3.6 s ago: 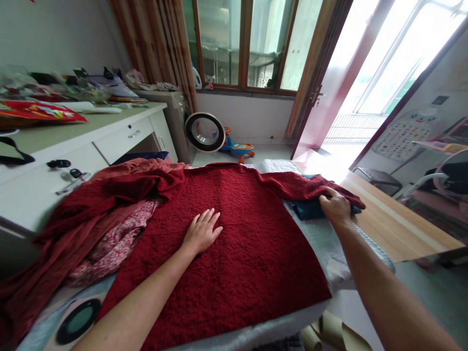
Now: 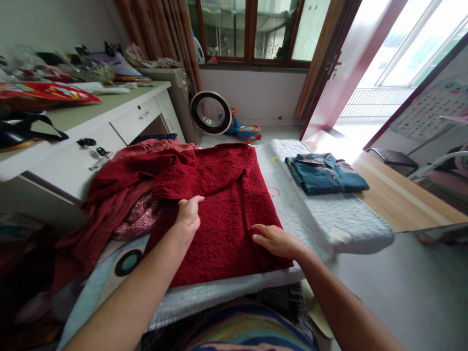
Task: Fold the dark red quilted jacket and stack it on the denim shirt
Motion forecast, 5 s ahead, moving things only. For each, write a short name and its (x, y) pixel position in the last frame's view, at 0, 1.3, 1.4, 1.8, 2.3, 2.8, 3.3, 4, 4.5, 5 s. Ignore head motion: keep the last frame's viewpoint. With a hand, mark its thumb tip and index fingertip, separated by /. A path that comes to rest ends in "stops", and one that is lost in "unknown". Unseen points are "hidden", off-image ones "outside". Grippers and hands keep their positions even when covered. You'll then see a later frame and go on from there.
left hand: (202, 198)/(196, 195) (250, 247)/(259, 237) (248, 252)/(260, 240) (253, 253)/(259, 255) (245, 202)/(246, 191) (244, 197)/(248, 187) (254, 206)/(254, 194) stops
right hand: (253, 238)/(249, 233) (291, 261)/(284, 252) (292, 263)/(283, 252) (287, 263)/(271, 249) (267, 220)/(264, 205) (257, 232)/(254, 214) (255, 198)/(252, 189) (262, 243)/(259, 221) (263, 203)/(256, 199) (249, 178)/(250, 171)

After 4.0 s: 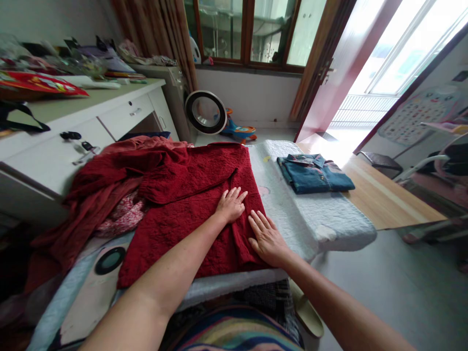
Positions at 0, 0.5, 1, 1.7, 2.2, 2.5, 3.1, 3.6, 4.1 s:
dark red quilted jacket: (200, 203) (202, 205) (205, 206) (206, 204) (206, 201) (206, 200) (202, 196) (202, 195) (204, 190)
left hand: (243, 204)/(246, 193) (243, 205)/(246, 193) (244, 205)/(245, 193) (209, 175)/(214, 175) (236, 171)/(241, 169) (238, 174)/(242, 171) stops
right hand: (250, 240)/(248, 218) (253, 200)/(246, 197) (240, 176)/(242, 170) (240, 176)/(241, 169) (241, 177)/(243, 170) (247, 177)/(248, 170) (238, 159)/(240, 155) (249, 152)/(245, 148) unknown

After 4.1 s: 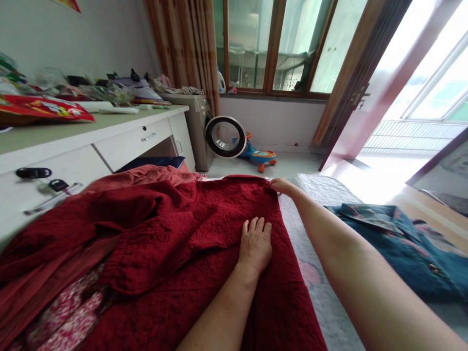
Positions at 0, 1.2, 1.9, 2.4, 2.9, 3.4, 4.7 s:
dark red quilted jacket: (211, 257) (212, 259) (214, 261) (215, 263) (213, 268) (215, 268) (203, 309)
left hand: (266, 235)/(270, 225) (278, 239)/(269, 221) (277, 240)/(266, 217) (276, 239)/(267, 221) (264, 234)/(265, 219) (265, 234)/(265, 221) (274, 260)/(279, 250)

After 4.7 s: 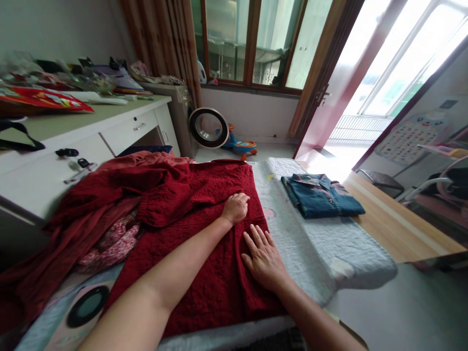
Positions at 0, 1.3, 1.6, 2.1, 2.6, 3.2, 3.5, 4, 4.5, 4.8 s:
dark red quilted jacket: (203, 230) (200, 234) (200, 234) (199, 236) (199, 236) (200, 237) stops
left hand: (245, 204)/(249, 200) (245, 286)/(238, 240) (244, 284)/(243, 256) (254, 298)/(251, 272) (246, 304)/(250, 278) (161, 217)/(156, 209) (162, 207)/(168, 199) (196, 215)/(208, 207) (234, 279)/(246, 279) (218, 246)/(220, 230)
right hand: (243, 255)/(243, 233) (250, 249)/(247, 232) (249, 259)/(247, 238) (257, 289)/(250, 263) (255, 264)/(251, 245) (236, 232)/(237, 217) (236, 232)/(236, 218) (237, 230)/(236, 218) (252, 220)/(253, 211) (253, 221)/(252, 213)

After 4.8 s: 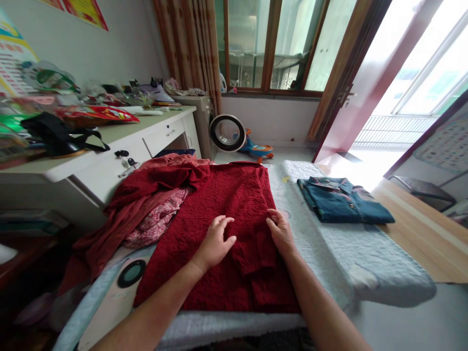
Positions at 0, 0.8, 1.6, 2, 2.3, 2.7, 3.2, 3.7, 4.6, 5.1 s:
dark red quilted jacket: (222, 231) (221, 230) (221, 231) (222, 229) (223, 228) (221, 229) (221, 230) (222, 230) (224, 221) (225, 218)
left hand: (234, 239)/(236, 224) (240, 253)/(241, 234) (250, 266)/(260, 258) (259, 284)/(267, 270) (256, 283)/(268, 273) (259, 252)/(259, 243) (242, 219)/(244, 213) (236, 199)/(238, 197) (264, 204)/(259, 192) (266, 205)/(262, 193)
right hand: (268, 219)/(267, 212) (269, 227)/(267, 216) (272, 226)/(270, 218) (281, 221)/(277, 218) (277, 223)/(277, 217) (275, 220)/(273, 212) (261, 229)/(260, 215) (254, 205)/(255, 194) (266, 191)/(263, 189) (258, 172)/(258, 173)

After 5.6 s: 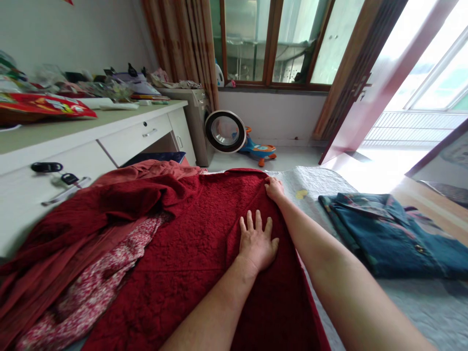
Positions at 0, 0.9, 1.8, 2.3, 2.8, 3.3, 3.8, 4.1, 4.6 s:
left hand: (279, 239)/(270, 217) (277, 237)/(256, 213) (277, 238)/(256, 213) unknown
right hand: (266, 185)/(264, 180) (253, 190)/(260, 181) (251, 190)/(261, 182) (259, 183)/(266, 175) (249, 200)/(257, 189) (252, 186)/(264, 179) (262, 185)/(268, 176) (257, 201)/(267, 191) (255, 190)/(263, 179)

